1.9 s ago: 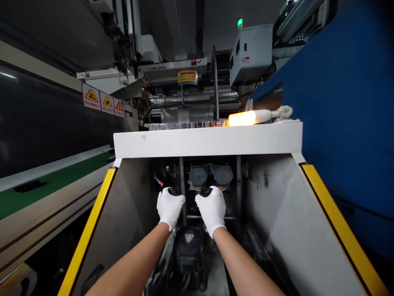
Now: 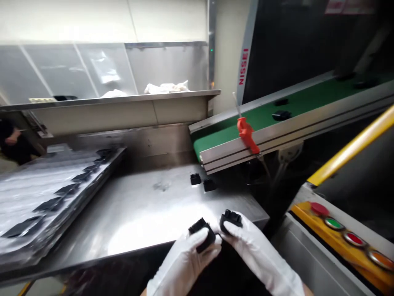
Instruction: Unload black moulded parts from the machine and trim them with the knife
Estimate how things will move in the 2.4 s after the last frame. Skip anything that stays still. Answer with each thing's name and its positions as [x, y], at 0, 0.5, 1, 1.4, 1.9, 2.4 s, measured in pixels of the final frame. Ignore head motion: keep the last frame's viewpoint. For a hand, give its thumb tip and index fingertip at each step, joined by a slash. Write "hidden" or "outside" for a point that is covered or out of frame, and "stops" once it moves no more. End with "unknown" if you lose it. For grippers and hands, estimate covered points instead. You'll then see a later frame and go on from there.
black moulded plastic part: [203, 234] [149, 210] [152, 212] stops
black moulded plastic part: [231, 221] [182, 207] stops
black moulded plastic part: [196, 179] [196, 179] [196, 179] [195, 179] [174, 203] [183, 295]
black moulded plastic part: [209, 185] [209, 185] [212, 184] [208, 187] [211, 214] outside
left hand: [207, 224]/[209, 224] [159, 214]/[157, 204] [185, 181]/[181, 171] [197, 183]/[194, 179] [174, 196]/[173, 194] [174, 252]/[187, 277]
right hand: [225, 220]/[225, 215] [176, 216]/[180, 207] [205, 187]/[209, 176] [203, 188]/[204, 187] [200, 202]/[200, 204] [214, 260]/[203, 270]

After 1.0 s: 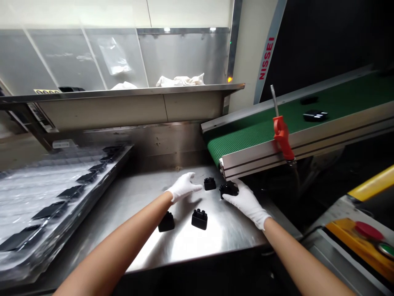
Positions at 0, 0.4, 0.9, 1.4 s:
black moulded plastic part: [210, 183] [209, 183] [197, 216] outside
black moulded plastic part: [229, 190] [224, 193] [237, 229] outside
left hand: [202, 187]/[195, 174] [214, 188]/[210, 183] [202, 211]/[199, 207] [201, 283]/outside
right hand: [225, 194]/[228, 181] [222, 195]/[223, 193] [231, 219]/[227, 218] outside

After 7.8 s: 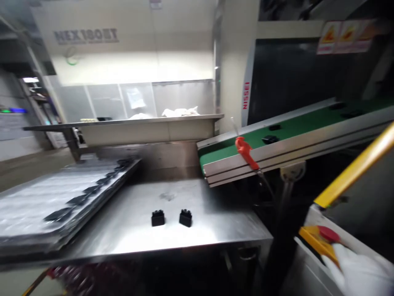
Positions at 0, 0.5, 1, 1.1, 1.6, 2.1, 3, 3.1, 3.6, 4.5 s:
black moulded plastic part: [158, 218] [158, 218] [160, 217] [162, 219] [165, 248] outside outside outside outside outside
black moulded plastic part: [185, 218] [185, 218] [186, 220] [187, 220] [192, 238] outside outside outside outside outside

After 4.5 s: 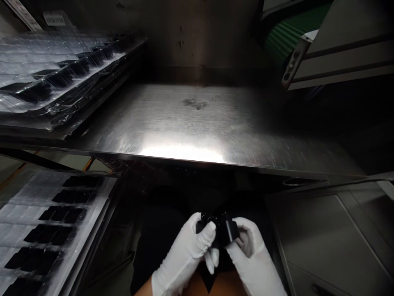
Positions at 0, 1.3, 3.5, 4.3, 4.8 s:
black moulded plastic part: [208, 228] [210, 233] hidden hidden [191, 218]
black moulded plastic part: [228, 230] [233, 238] [257, 137] stops
red air blow gun with metal nozzle: outside outside outside [290, 192] [232, 240]
left hand: [214, 218]/[220, 233] [225, 231]/[217, 233] unknown
right hand: [225, 233]/[229, 223] [234, 235]/[244, 229] [309, 117]/[327, 94] unknown

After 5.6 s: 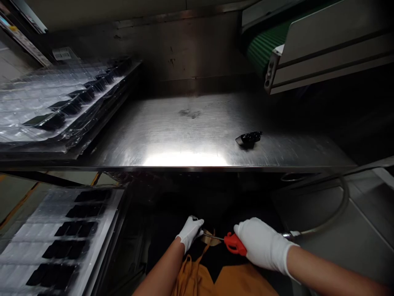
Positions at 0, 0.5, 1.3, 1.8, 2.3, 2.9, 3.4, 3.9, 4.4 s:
black moulded plastic part: [197, 224] [197, 225] [204, 225] [204, 229] [203, 232] [203, 228] [200, 228] [197, 229] [193, 224]
red air blow gun with metal nozzle: [235, 243] [237, 241] [238, 233] [237, 237] [240, 242] [243, 248] [240, 244] [235, 242] [231, 244]
left hand: [204, 220]/[200, 220] [202, 218]/[200, 217] [205, 234]/[208, 220] [208, 237]/[209, 228] [216, 235]/[209, 233] [215, 231]/[205, 230] [208, 222]/[202, 219] [203, 221]/[200, 220] [195, 212]/[192, 215]
right hand: [249, 246]/[246, 242] [248, 243]/[246, 241] [253, 236]/[249, 235] [252, 241]/[249, 241] unknown

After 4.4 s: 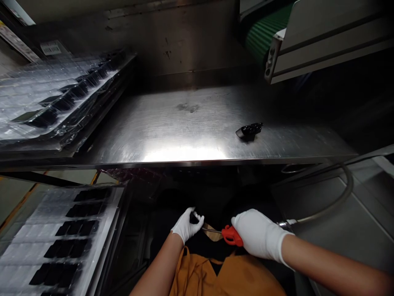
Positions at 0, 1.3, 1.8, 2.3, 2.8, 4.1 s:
black moulded plastic part: [194, 218] [204, 218] [202, 217] [199, 217] [197, 217] [197, 233]
red air blow gun with metal nozzle: [232, 236] [237, 223] [240, 227] [236, 227] [233, 225] [241, 255]
left hand: [195, 207]/[193, 209] [209, 225]/[212, 215] [212, 225]/[209, 211] [201, 210]/[200, 206] [200, 208]/[199, 206] [204, 240]/[198, 198]
right hand: [247, 237]/[243, 234] [254, 231]/[250, 229] [257, 231]/[252, 229] [252, 230]/[247, 227] [248, 228]/[243, 227] [247, 242]/[244, 245]

